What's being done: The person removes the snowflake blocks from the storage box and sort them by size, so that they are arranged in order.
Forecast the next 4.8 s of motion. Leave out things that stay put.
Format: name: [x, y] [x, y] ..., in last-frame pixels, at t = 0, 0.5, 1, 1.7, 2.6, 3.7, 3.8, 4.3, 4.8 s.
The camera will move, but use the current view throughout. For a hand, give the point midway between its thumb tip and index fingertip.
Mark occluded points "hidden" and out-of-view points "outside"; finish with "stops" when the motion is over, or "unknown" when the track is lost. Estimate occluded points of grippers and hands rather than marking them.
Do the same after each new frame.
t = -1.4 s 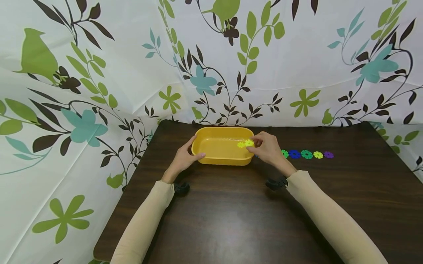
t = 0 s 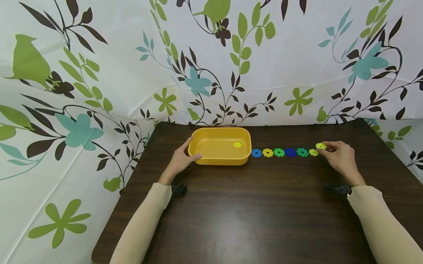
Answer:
small lime-yellow snowflake block: [321, 147] [334, 150] stops
right hand: [323, 147] [339, 150] [339, 149] [341, 145] [270, 138] [236, 148] [236, 147] stops

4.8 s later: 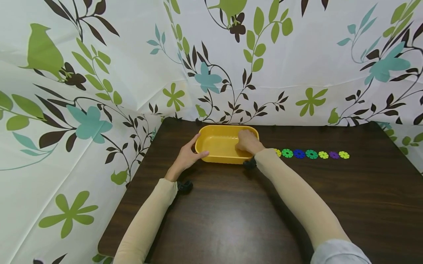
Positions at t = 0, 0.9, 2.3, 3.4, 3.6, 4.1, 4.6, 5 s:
small lime-yellow snowflake block: hidden [236, 143] [235, 142] [272, 139] [284, 140] [314, 144] [341, 147] [357, 150]
right hand: [240, 146] [236, 144] [232, 144] [272, 141] [284, 143] [315, 146] [344, 148] [362, 150]

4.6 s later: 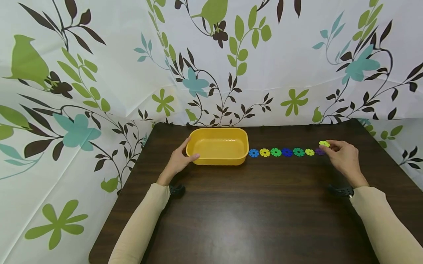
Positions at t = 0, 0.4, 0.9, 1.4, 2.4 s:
small lime-yellow snowflake block: [324, 144] [339, 146] [338, 150] stops
right hand: [327, 144] [344, 146] [343, 149] [344, 149] [352, 148]

